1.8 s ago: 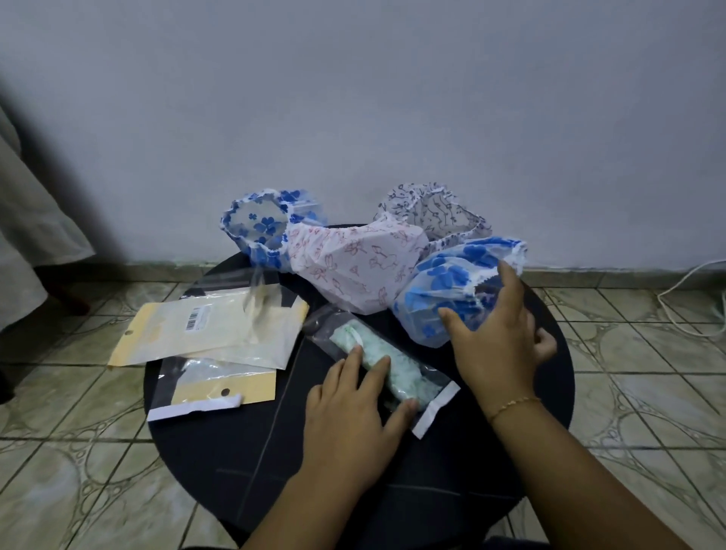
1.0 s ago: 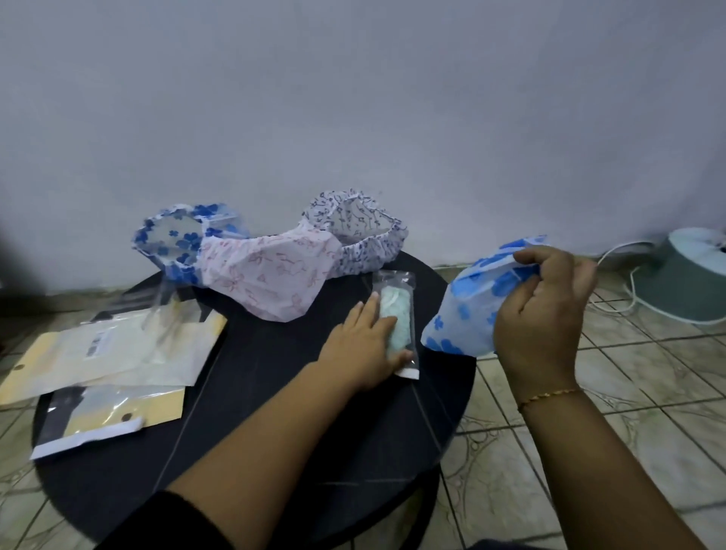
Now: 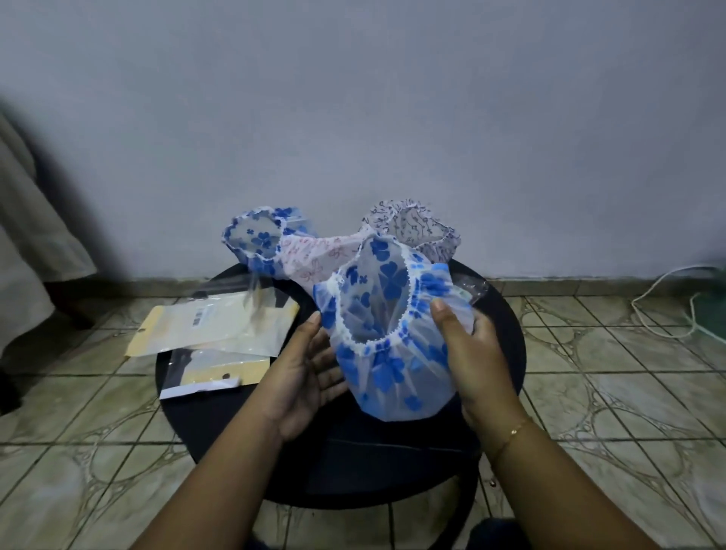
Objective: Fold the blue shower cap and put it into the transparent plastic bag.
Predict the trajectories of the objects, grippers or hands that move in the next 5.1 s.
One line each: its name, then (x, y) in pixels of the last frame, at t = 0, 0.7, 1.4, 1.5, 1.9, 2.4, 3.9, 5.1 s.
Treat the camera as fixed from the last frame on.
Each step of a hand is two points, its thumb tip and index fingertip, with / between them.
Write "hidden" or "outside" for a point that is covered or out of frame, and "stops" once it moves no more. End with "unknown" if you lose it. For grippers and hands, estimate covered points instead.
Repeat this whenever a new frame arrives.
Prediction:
blue clover-print shower cap: (391, 329) (352, 344) (378, 332) (379, 335) (377, 367) (369, 364) (382, 392) (389, 421)
left hand: (322, 313)/(353, 327) (291, 338)/(298, 351) (318, 342)/(320, 354) (314, 352)/(314, 362) (311, 422)/(281, 334) (310, 357)/(298, 381) (340, 357)/(318, 337) (354, 441)/(329, 374)
right hand: (434, 295)/(441, 299) (410, 325)/(410, 338) (427, 317)/(424, 331) (436, 313)/(435, 337) (455, 340)/(464, 365) (438, 352)/(454, 409) (451, 385)/(465, 349) (416, 447)/(429, 360)

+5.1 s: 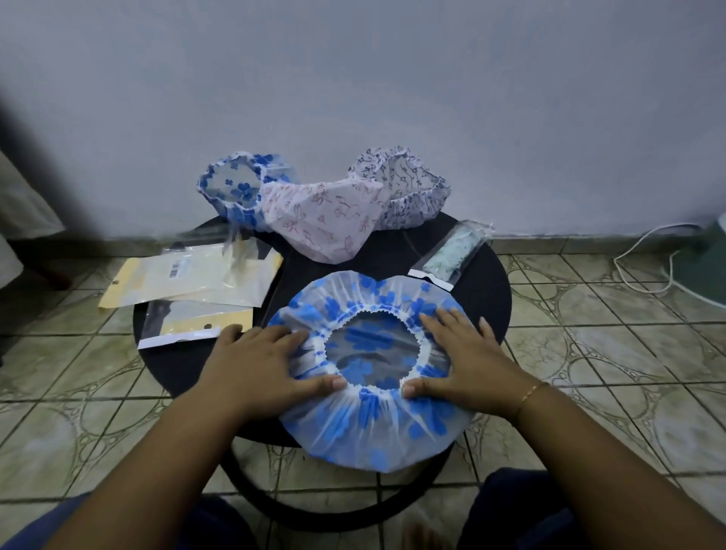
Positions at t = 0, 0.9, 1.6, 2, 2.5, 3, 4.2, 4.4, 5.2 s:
blue clover-print shower cap: (374, 365) (369, 356) (376, 335) (388, 344) (386, 373) (372, 385) (378, 376) stops
clear packet with green shower cap: (453, 253) (467, 238) (467, 244) stops
left hand: (339, 382)/(315, 323) (342, 343)/(325, 292) (350, 370)/(319, 292) (361, 345)/(329, 325) (342, 291)/(326, 300) (320, 286)/(307, 311) (289, 301)/(285, 280) (339, 321)/(347, 301) (387, 353)/(343, 313)
right hand: (401, 388)/(416, 308) (436, 255)/(449, 240) (395, 347)/(427, 289) (457, 305)/(474, 307) (442, 317)/(468, 327) (449, 291)/(464, 323) (467, 292)/(485, 316) (451, 301)/(469, 327) (464, 300)/(477, 330)

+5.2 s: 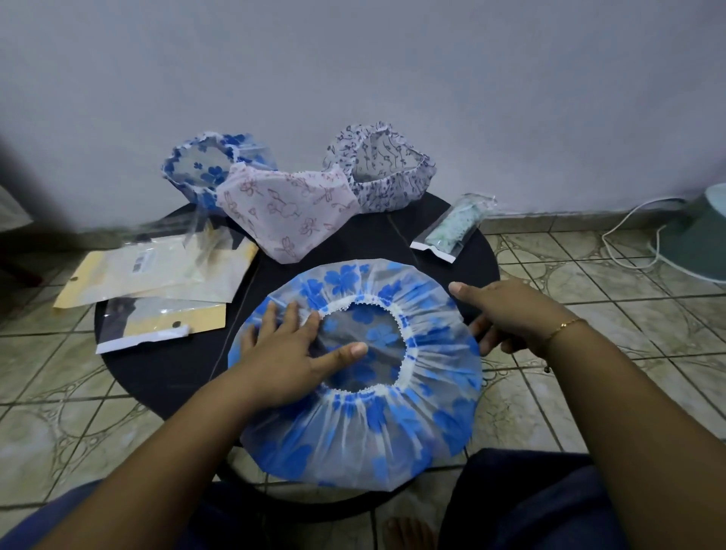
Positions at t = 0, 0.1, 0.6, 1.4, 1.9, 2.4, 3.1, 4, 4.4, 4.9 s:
blue clover-print shower cap: (361, 369) (361, 373) (365, 361) (354, 391) (364, 375) (358, 380) (376, 383) (375, 390) (374, 388) (364, 352)
left hand: (367, 349)/(323, 304) (373, 385)/(322, 303) (376, 353)/(326, 314) (337, 261)/(333, 277) (312, 259)/(313, 275) (320, 306)/(307, 279) (341, 348)/(276, 368) (363, 311)/(354, 275) (322, 361)/(307, 359) (263, 349)/(287, 335)
right hand: (450, 286)/(464, 317) (444, 304)/(464, 328) (431, 308)/(440, 312) (399, 278)/(397, 283) (412, 257)/(423, 278) (413, 307)/(403, 285) (448, 296)/(457, 278) (399, 296)/(393, 275) (460, 332)/(444, 327) (446, 333)/(421, 332)

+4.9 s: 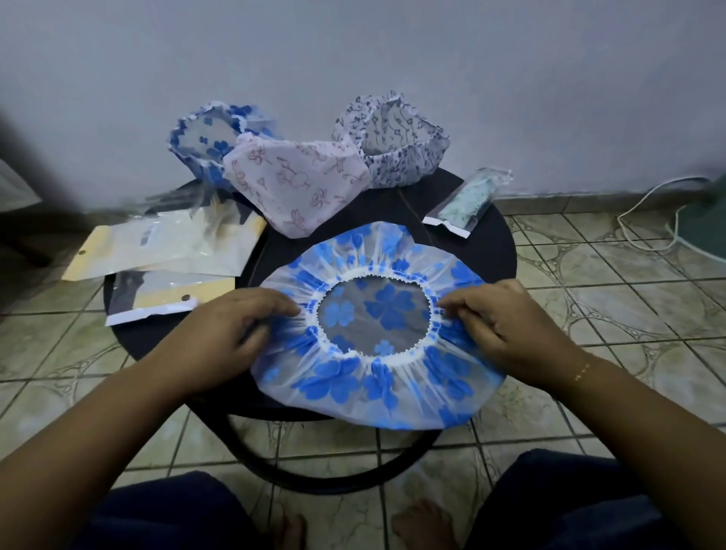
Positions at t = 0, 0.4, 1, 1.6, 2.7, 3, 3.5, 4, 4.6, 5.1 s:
blue clover-print shower cap: (377, 325) (381, 327) (376, 283) (379, 286) (385, 290) (378, 297) (379, 298) (382, 297) (367, 322) (367, 307)
left hand: (273, 321)/(297, 309) (254, 346)/(288, 309) (266, 285)/(267, 299) (332, 284)/(344, 266) (382, 293)/(380, 246) (395, 318)/(400, 270) (396, 322)/(397, 272) (334, 326)/(343, 277) (360, 337)/(348, 274) (387, 369)/(343, 268)
right hand: (462, 307)/(435, 306) (509, 353)/(458, 313) (476, 274)/(488, 296) (430, 265)/(425, 245) (497, 239)/(502, 265) (471, 272)/(500, 297) (488, 307)/(512, 294) (484, 282)/(494, 278) (336, 267)/(344, 244) (352, 228)/(365, 215)

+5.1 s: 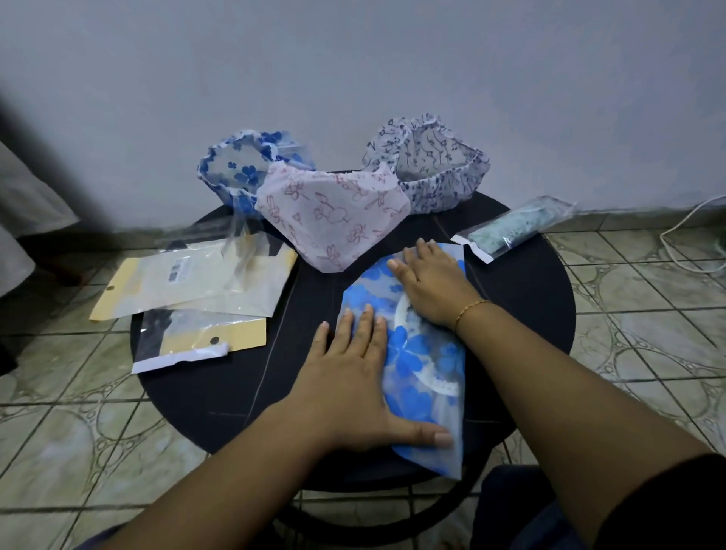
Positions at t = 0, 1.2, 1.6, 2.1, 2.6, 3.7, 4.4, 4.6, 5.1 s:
blue clover-print shower cap: (408, 352) (399, 337) (404, 327) (401, 321) (397, 322) (391, 327) (397, 322) stops
left hand: (441, 436)/(384, 309) (431, 452)/(422, 422) (427, 391)/(429, 365) (432, 398)/(436, 386) (446, 397)/(431, 401) (406, 411)/(380, 374) (380, 347)/(341, 372) (376, 344)/(362, 354) (400, 383)/(393, 343)
right hand: (390, 262)/(402, 246) (451, 431)/(430, 419) (447, 381)/(450, 377) (452, 401)/(441, 396) (446, 398)/(438, 392) (436, 402)/(438, 364) (443, 346)/(474, 387) (438, 343)/(485, 379) (438, 360)/(430, 338)

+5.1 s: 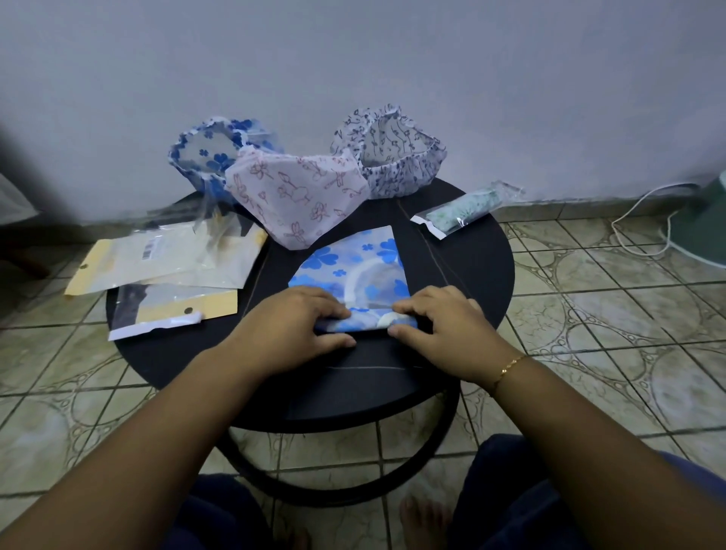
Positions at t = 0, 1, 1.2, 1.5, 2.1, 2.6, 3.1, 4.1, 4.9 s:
blue clover-print shower cap: (354, 284) (359, 283) (357, 281) (359, 283) (360, 285) (360, 280) (361, 285) (363, 278) (340, 274)
left hand: (357, 339)/(353, 307) (347, 304)/(339, 295) (353, 308)/(354, 301) (354, 319)/(350, 301) (344, 294)/(342, 296) (366, 324)/(351, 287) (349, 289)/(337, 288) (356, 277)/(342, 274) (358, 301)/(356, 250)
right hand: (391, 318)/(386, 301) (404, 298)/(397, 294) (394, 303)/(390, 294) (398, 311)/(389, 299) (392, 285)/(411, 312) (387, 294)/(376, 275) (385, 287)/(389, 270) (385, 281)/(380, 267) (352, 286)/(356, 249)

